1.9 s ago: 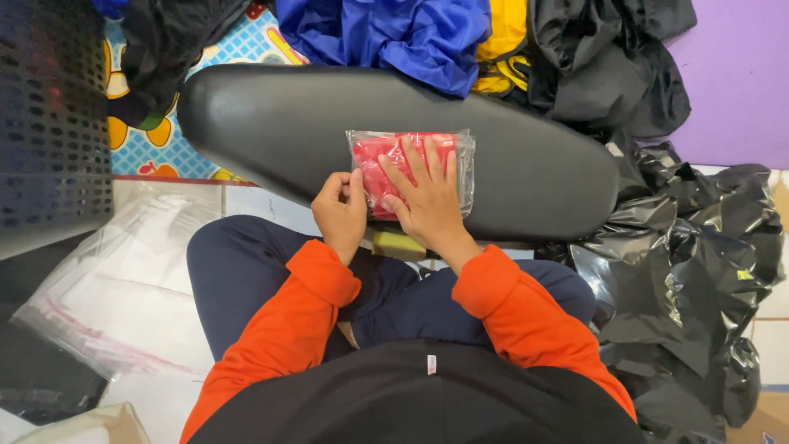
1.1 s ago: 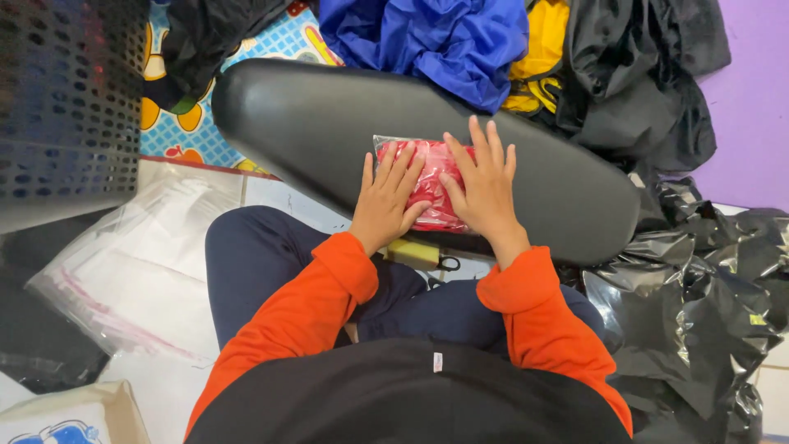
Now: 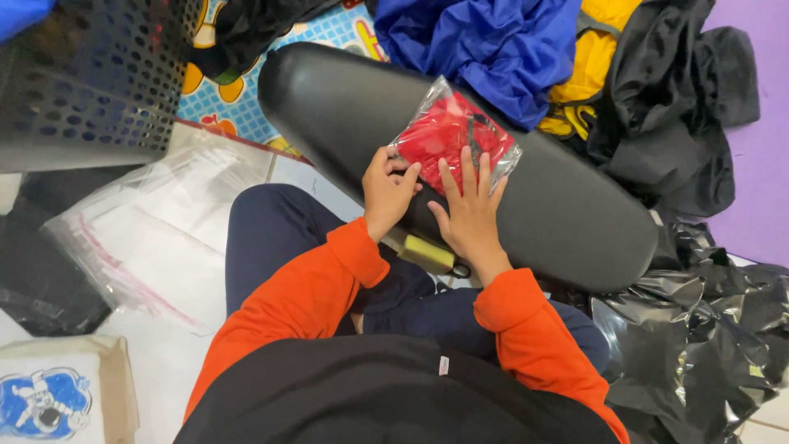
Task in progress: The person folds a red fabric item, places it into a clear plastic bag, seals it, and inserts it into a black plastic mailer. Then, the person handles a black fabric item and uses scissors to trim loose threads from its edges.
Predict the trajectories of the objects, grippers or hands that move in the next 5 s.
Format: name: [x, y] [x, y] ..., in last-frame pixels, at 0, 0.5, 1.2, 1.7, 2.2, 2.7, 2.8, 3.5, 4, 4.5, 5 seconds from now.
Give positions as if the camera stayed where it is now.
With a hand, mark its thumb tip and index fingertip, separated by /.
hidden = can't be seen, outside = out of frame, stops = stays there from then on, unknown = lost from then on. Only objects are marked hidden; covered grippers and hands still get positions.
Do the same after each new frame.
red fabric item in clear plastic bag: [455, 142] [443, 150] [455, 167] [464, 167] [485, 174] [518, 170] [518, 170] [518, 170] [523, 169] [529, 168] [462, 184]
black plastic mailer: hidden hidden [23, 286] [11, 287] [227, 279] [483, 265] [462, 211] [449, 169] [464, 185] [457, 187] [398, 117]
left hand: [415, 166]/[399, 152] [197, 177]/[187, 167] [70, 296]/[68, 298] outside [268, 277]/[268, 199] [473, 219]/[502, 123] [429, 147]/[417, 66] [405, 136]/[397, 102] [447, 134]/[438, 126] [431, 158]/[421, 140] [355, 80]/[381, 94]
right hand: [432, 201]/[443, 161] [424, 212]/[434, 169] [431, 223]/[441, 185] [439, 223]/[450, 182] [431, 234]/[466, 184] [599, 275]/[490, 261] [584, 260]/[508, 206] [519, 213]/[522, 201] [532, 190]/[529, 201] [528, 184]/[551, 163] [457, 193]/[475, 186]

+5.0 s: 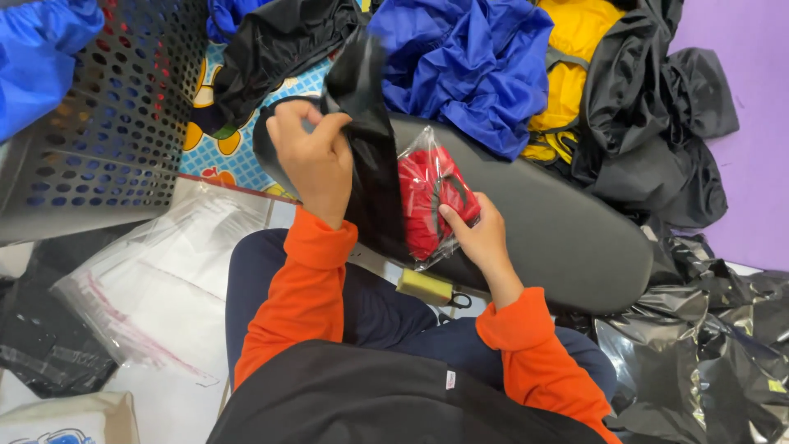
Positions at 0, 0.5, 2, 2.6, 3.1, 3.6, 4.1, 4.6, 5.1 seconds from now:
red fabric item in clear plastic bag: [434, 197] [509, 190] [534, 217] [499, 208] [498, 210] [496, 221] [495, 229] [504, 222] [498, 215]
black plastic mailer: [367, 142] [381, 154] [413, 200] [382, 183] [388, 169] [391, 157] [420, 130] [458, 120] [441, 114]
left hand: [326, 113]/[351, 123] [414, 163]/[433, 141] [469, 223]/[489, 198] [452, 215]/[465, 179] [448, 217]/[471, 173] [449, 213]/[478, 167] [448, 222]/[492, 186] [473, 220]/[518, 195] [464, 189]/[457, 173]
right hand: [438, 210]/[454, 203] [541, 183]/[552, 186] [552, 206]/[563, 179] [514, 207]/[522, 187] [484, 223]/[505, 183] [496, 241]/[495, 189] [503, 234]/[498, 193] [507, 219]/[510, 186] [541, 211]/[517, 175]

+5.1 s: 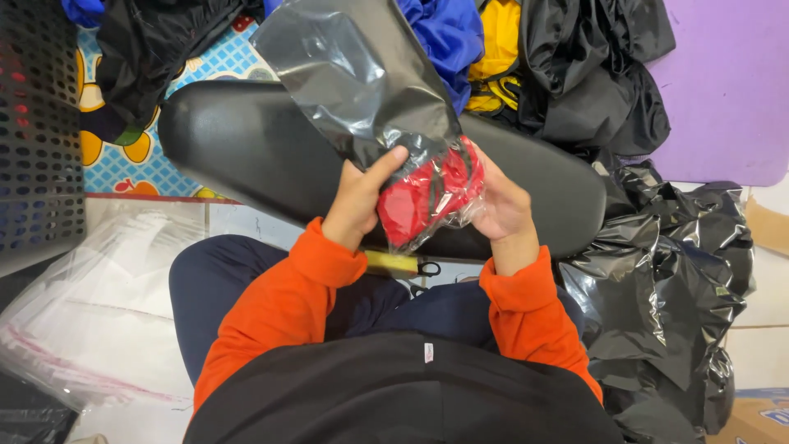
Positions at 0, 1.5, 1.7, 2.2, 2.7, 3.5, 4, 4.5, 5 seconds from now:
red fabric item in clear plastic bag: [429, 194] [447, 177] [449, 180] [454, 185] [459, 190] [472, 180] hidden hidden hidden
black plastic mailer: [360, 76] [418, 88] [380, 109] [395, 114] [501, 96] [510, 89] [531, 125] [444, 128] [439, 145]
left hand: [401, 158]/[392, 140] [440, 188]/[436, 157] [446, 186]/[454, 168] [462, 207]/[462, 207] [449, 194]/[419, 162] [448, 196]/[436, 167] [479, 248]/[492, 240] [491, 248]/[500, 225] [489, 243]/[495, 246]
right hand: [483, 170]/[454, 134] [441, 188]/[438, 175] [438, 196]/[426, 192] [463, 189]/[462, 173] [492, 178]/[505, 156] [506, 172]/[502, 150] [507, 180]/[509, 162] [479, 212]/[477, 199] [463, 252]/[457, 242]

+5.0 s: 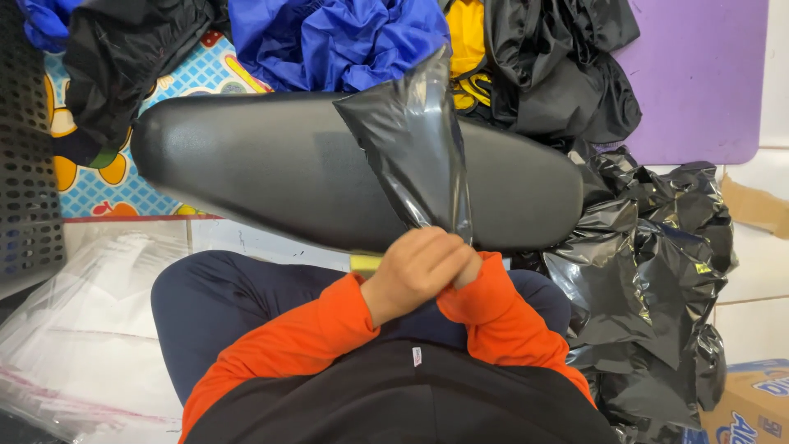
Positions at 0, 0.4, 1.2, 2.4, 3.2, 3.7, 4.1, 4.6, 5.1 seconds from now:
black plastic mailer: [415, 148] [413, 161] [403, 181] [412, 199] [415, 196] [403, 179] [399, 181] [401, 182] [393, 177]
left hand: [466, 243]/[473, 245] [444, 226]/[445, 166] [416, 193]/[418, 162] [373, 222]/[373, 230] [363, 223]/[370, 223] [361, 200]/[353, 212] [354, 195]/[354, 212] [398, 212]/[387, 185] [426, 212]/[421, 169]
right hand: [450, 251]/[443, 242] [418, 248]/[408, 240] [391, 236]/[395, 214] [457, 235]/[463, 242] [471, 235]/[456, 235] [454, 204]/[450, 214] [447, 197]/[448, 211] [420, 196]/[430, 190] [420, 188]/[437, 180]

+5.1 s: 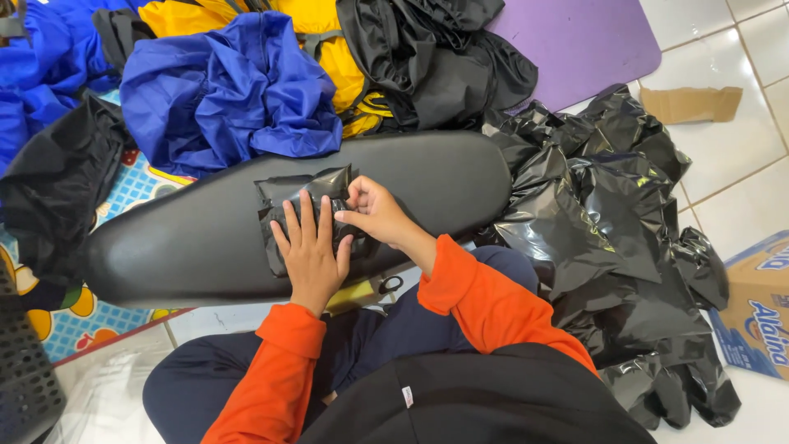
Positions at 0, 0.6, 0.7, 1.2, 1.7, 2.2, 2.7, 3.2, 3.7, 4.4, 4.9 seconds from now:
black plastic mailer: [308, 216] [307, 218] [308, 214] [317, 208] [312, 208] [312, 212] [327, 180] [319, 213] [322, 213] [321, 209] [319, 215]
left hand: [351, 233]/[327, 198] [348, 235]/[324, 200] [344, 231]/[323, 196] [325, 225]/[308, 193] [325, 225]/[310, 194] [321, 220]/[305, 189] [264, 245]/[234, 190] [330, 254]/[320, 195] [340, 234]/[313, 189] [341, 239]/[316, 192] [333, 229]/[312, 193]
right hand: [339, 214]/[351, 200] [338, 204]/[342, 189] [317, 239]/[312, 205] [326, 239]/[325, 194] [328, 234]/[326, 192] [333, 226]/[356, 176] [354, 212]/[330, 190] [328, 254]/[308, 230] [330, 242]/[308, 215] [330, 225]/[319, 190] [326, 225]/[315, 191]

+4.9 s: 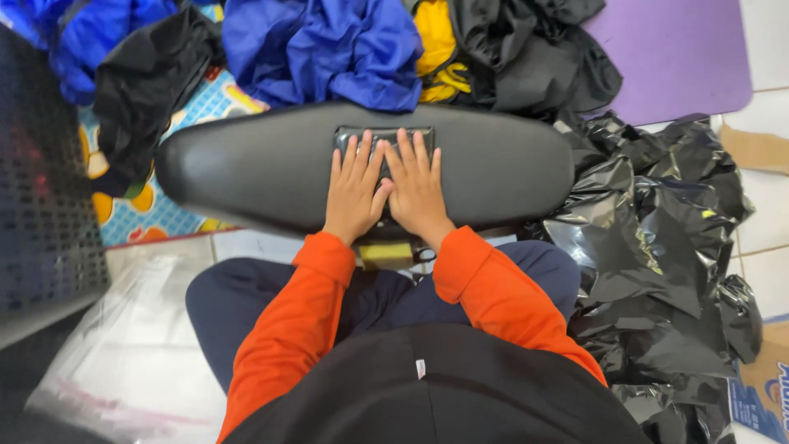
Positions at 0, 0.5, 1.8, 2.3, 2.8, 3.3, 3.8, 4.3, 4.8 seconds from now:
black plastic mailer: [385, 166] [383, 172] [655, 250] [677, 225] stops
black fabric cover: hidden hidden [528, 49] [528, 49] [504, 27] [460, 114] [462, 128] [434, 138] [394, 149]
left hand: [392, 184]/[382, 144] [234, 221]/[222, 204] [390, 200]/[380, 165] [393, 192]/[377, 157] [391, 192]/[376, 159] [372, 207]/[343, 161] [390, 173]/[348, 139] [298, 151]/[267, 124] [238, 173]/[189, 138]
right hand: [386, 179]/[385, 143] [413, 175]/[445, 146] [663, 246]/[705, 267] [465, 105]/[487, 60] [464, 84]/[470, 75] [391, 223]/[398, 189] [393, 201]/[388, 185] [431, 153]/[439, 138] [424, 174]/[447, 142]

